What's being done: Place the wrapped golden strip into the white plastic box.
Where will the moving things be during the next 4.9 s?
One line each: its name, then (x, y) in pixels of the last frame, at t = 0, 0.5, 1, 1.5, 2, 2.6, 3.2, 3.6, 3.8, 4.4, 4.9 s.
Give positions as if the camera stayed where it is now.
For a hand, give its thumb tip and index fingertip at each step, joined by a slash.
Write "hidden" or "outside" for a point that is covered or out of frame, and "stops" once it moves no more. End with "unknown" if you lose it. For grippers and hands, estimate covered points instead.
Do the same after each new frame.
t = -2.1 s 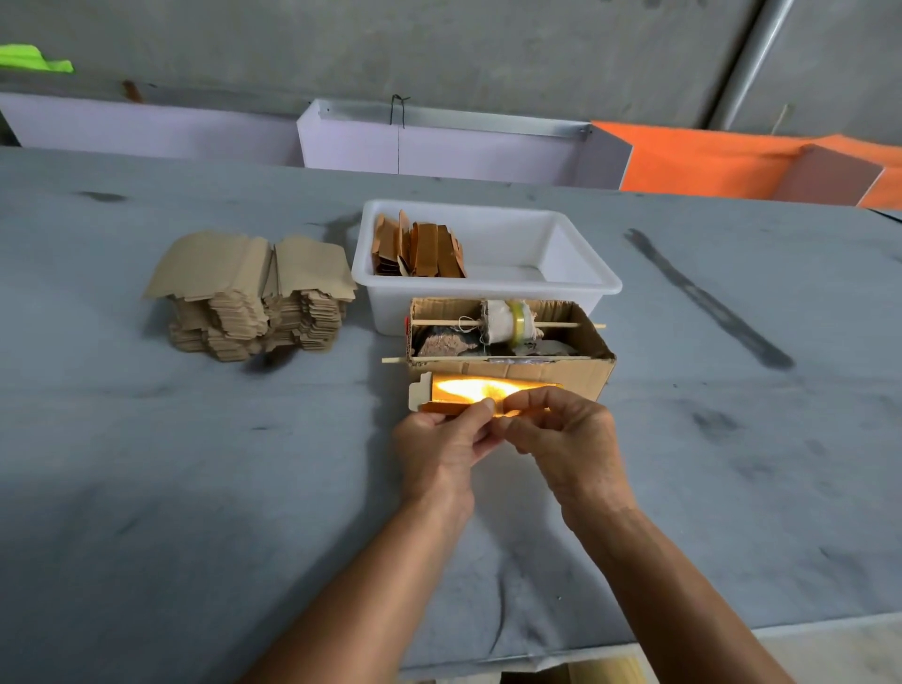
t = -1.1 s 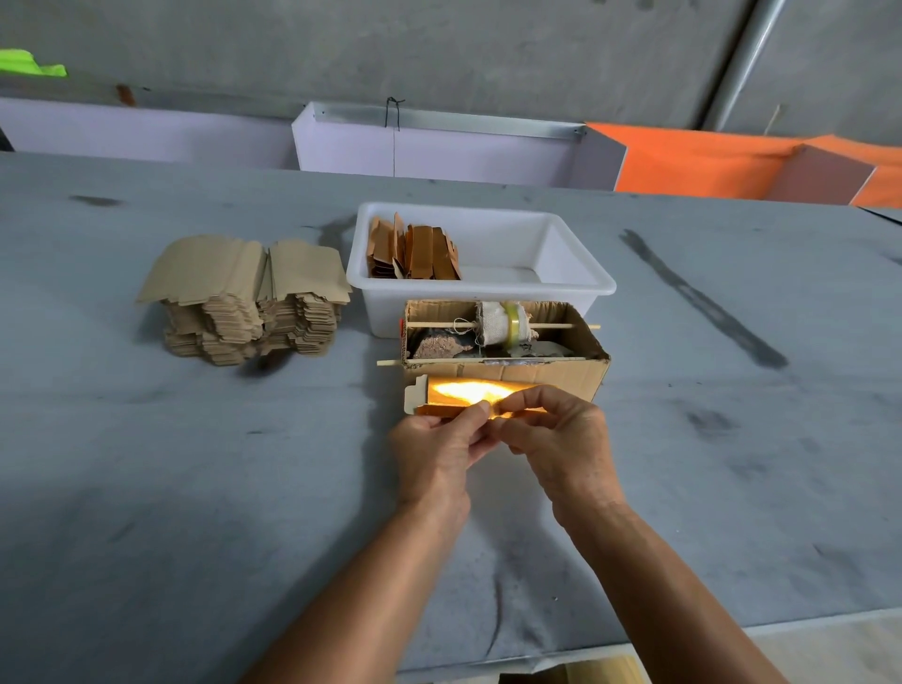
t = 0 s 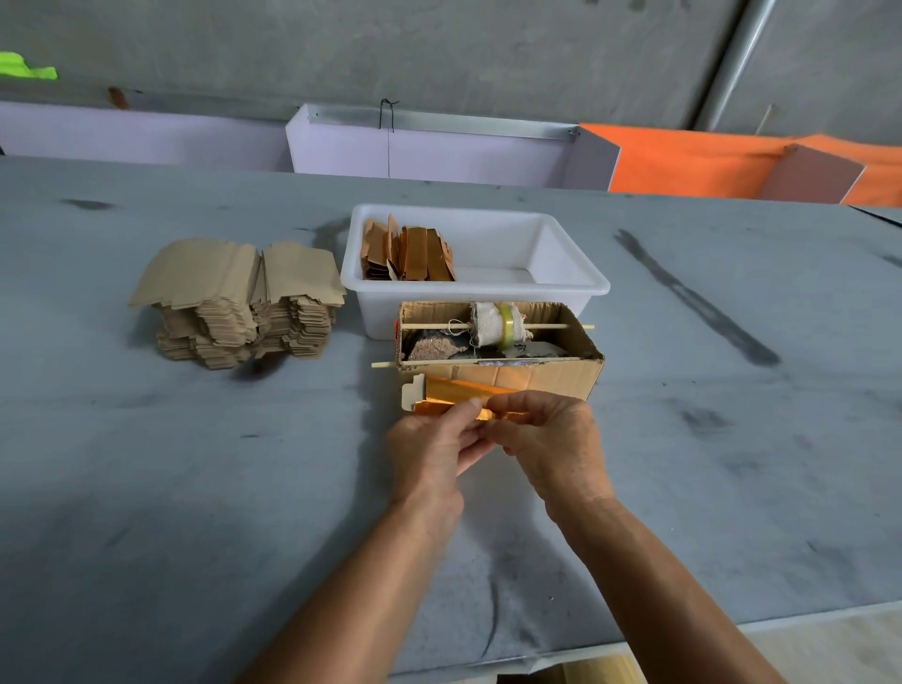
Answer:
golden cardstock sleeve: (471, 398) (473, 403) (471, 393) (482, 393) (490, 399) (500, 397) (491, 395) (513, 407) (516, 416) (525, 421) (528, 418)
left hand: (480, 403)/(481, 404) (486, 401)/(479, 401) (480, 389)/(454, 394) (491, 384)/(467, 395) (497, 394)/(474, 402) (511, 414)/(493, 409) (492, 409)/(483, 401) (514, 421)/(506, 414) (503, 415)/(499, 423) (486, 412)/(475, 413) (488, 413)/(473, 416)
right hand: (480, 425)/(484, 403) (480, 428)/(478, 408) (486, 422)/(516, 385) (488, 416)/(535, 391) (500, 419)/(545, 375) (514, 403)/(565, 359) (532, 408)/(598, 354) (503, 413)/(520, 434) (505, 421)/(523, 426) (518, 416)/(538, 425) (517, 419)/(535, 414)

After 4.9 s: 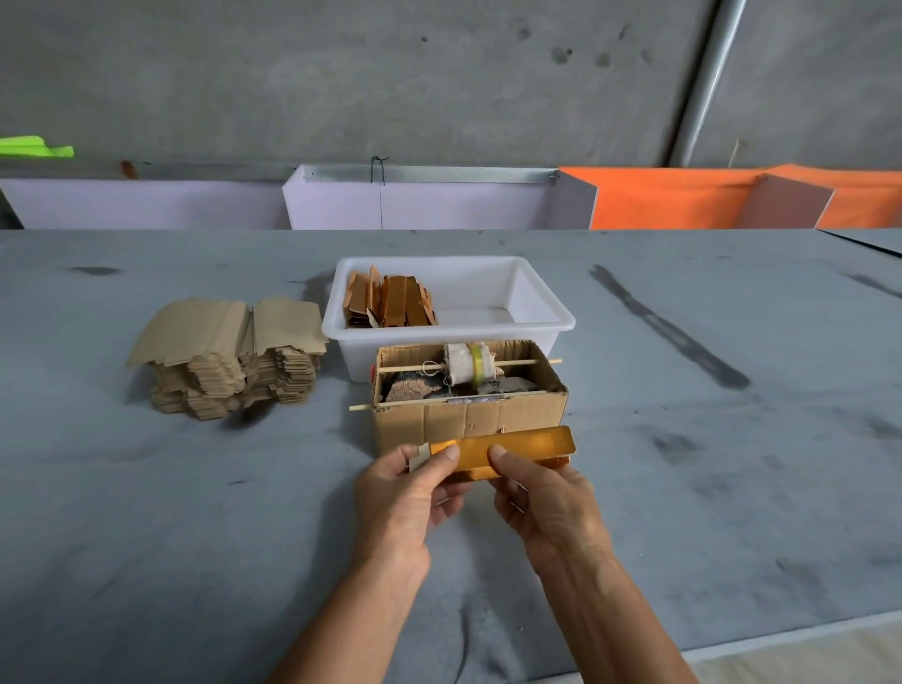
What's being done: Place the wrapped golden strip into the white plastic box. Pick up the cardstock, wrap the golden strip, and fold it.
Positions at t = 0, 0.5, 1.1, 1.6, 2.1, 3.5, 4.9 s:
golden cardstock sleeve: (495, 451) (493, 454) (471, 443) (453, 376) (423, 345) (387, 282) hidden
left hand: (457, 448)/(442, 451) (452, 458)/(440, 458) (408, 435)/(401, 430) (377, 340)/(373, 349) (370, 310)/(349, 303) (386, 297)/(389, 302) (226, 373)/(236, 337)
right hand: (484, 452)/(501, 447) (484, 452)/(502, 450) (509, 437)/(514, 438) (499, 374)/(498, 375) (464, 348)/(461, 355) (405, 301)/(406, 304) (272, 346)/(275, 354)

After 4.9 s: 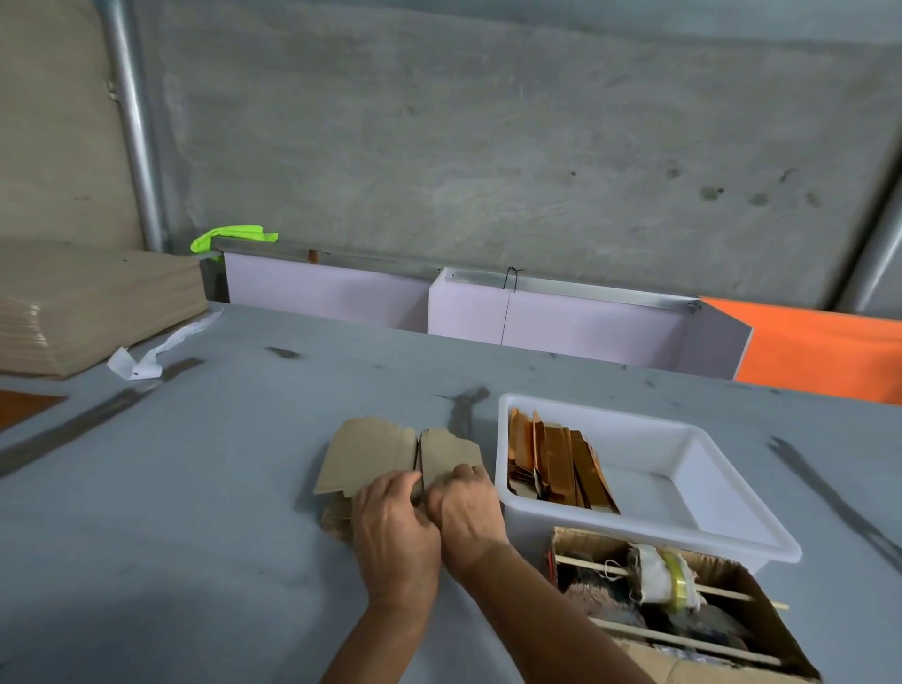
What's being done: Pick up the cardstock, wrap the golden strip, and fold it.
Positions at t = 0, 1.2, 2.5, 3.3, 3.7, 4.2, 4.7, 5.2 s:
golden cardstock sleeve: (448, 458) (568, 606) outside outside outside outside outside outside
left hand: (405, 527)/(417, 486) (509, 551)/(495, 527) outside outside outside outside outside outside
right hand: (443, 496)/(442, 502) (613, 566)/(625, 596) outside outside outside outside outside outside

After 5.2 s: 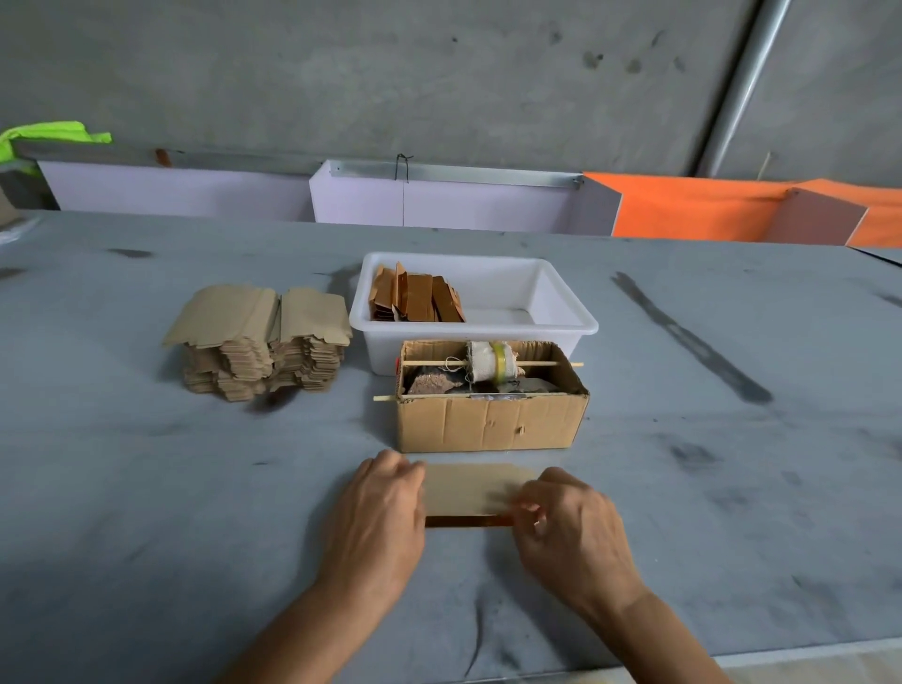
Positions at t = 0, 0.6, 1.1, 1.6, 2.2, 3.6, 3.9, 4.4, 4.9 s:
golden cardstock sleeve: (471, 494) (474, 512) (470, 520) stops
left hand: (422, 479)/(430, 461) (454, 488)/(433, 459) (457, 507)/(448, 470) (451, 480)/(455, 480) (452, 473)/(461, 467) (431, 488)/(457, 493) (467, 480)/(465, 470) (401, 525)/(432, 528) (426, 471)/(434, 465)
right hand: (528, 511)/(520, 520) (507, 474)/(501, 468) (505, 479)/(491, 453) (500, 468)/(488, 461) (493, 470)/(481, 466) (515, 513)/(496, 512) (510, 522)/(485, 517) (529, 521)/(502, 513) (535, 517)/(514, 504)

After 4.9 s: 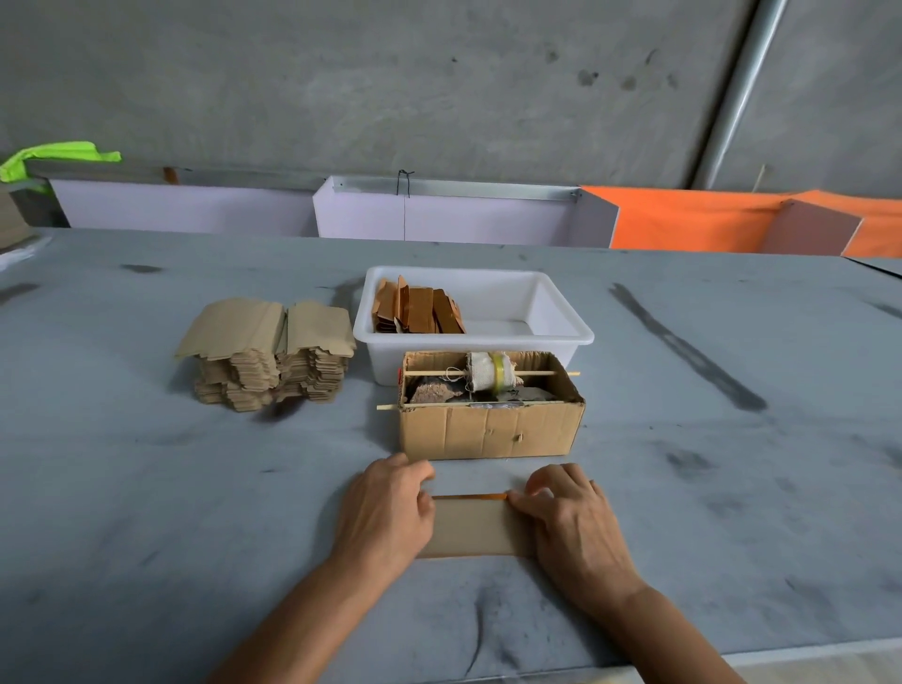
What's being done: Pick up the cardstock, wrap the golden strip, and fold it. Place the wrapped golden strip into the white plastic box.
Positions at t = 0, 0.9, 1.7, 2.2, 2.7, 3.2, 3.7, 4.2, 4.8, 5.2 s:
golden cardstock sleeve: (471, 525) (473, 527) (499, 462) (510, 416) (506, 416) (498, 419) (491, 423) (491, 425) (486, 436) (489, 445)
left hand: (427, 477)/(435, 472) (431, 476)/(435, 486) (459, 458)/(468, 450) (479, 430)/(477, 416) (461, 406)/(461, 417) (462, 421)/(460, 428) (464, 434)/(458, 438) (463, 439)/(462, 423) (488, 451)/(468, 436) (492, 461)/(466, 439)
right hand: (533, 522)/(513, 510) (538, 500)/(516, 485) (551, 477)/(540, 446) (552, 431)/(543, 449) (558, 424)/(550, 441) (542, 431)/(537, 440) (530, 450)/(540, 457) (518, 451)/(542, 436) (511, 453)/(560, 410) (492, 468)/(506, 453)

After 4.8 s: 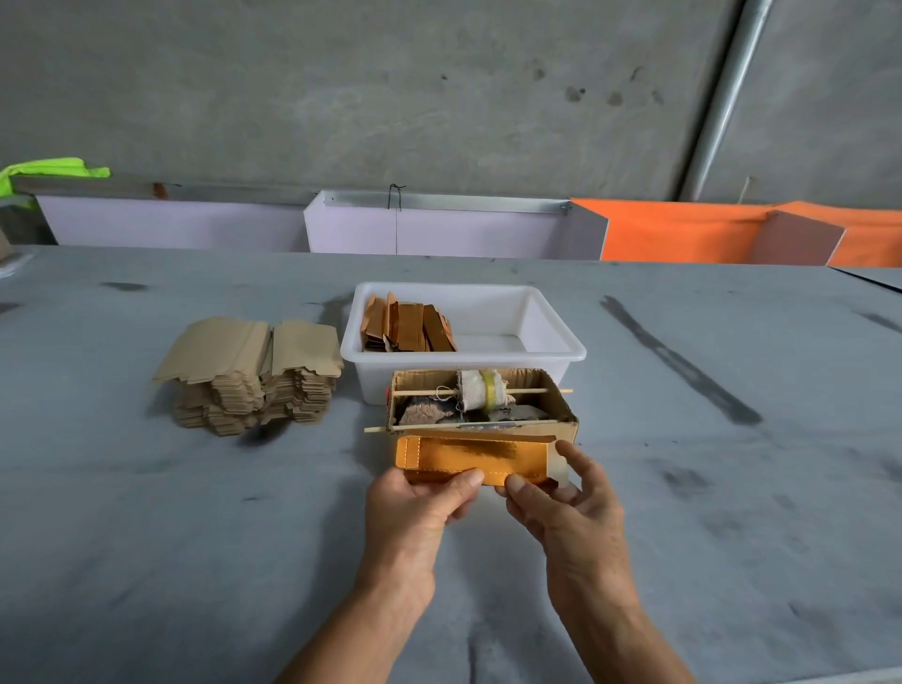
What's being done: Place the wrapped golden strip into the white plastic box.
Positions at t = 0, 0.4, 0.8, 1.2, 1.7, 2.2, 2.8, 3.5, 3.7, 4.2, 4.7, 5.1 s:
golden cardstock sleeve: (476, 460) (480, 470) (471, 463) (486, 469) (501, 493) (493, 516) (487, 492) (496, 491) (494, 494) (492, 485) (471, 483) (466, 481)
left hand: (479, 476)/(458, 460) (483, 487)/(456, 464) (442, 463)/(442, 470) (444, 484)/(454, 478) (429, 526)/(477, 484) (479, 519)/(474, 499) (477, 519)/(475, 481) (496, 526)/(493, 482) (479, 524)/(481, 485) (472, 503)/(452, 487) (457, 488)/(455, 498) (468, 492)/(464, 486)
right hand: (503, 478)/(553, 432) (483, 495)/(498, 477) (501, 484)/(503, 488) (522, 478)/(528, 475) (527, 500)/(536, 452) (519, 514)/(535, 450) (503, 514)/(503, 494) (499, 498)/(507, 505) (499, 498)/(508, 502) (505, 494)/(518, 503) (501, 492)/(505, 501) (497, 489)/(499, 504)

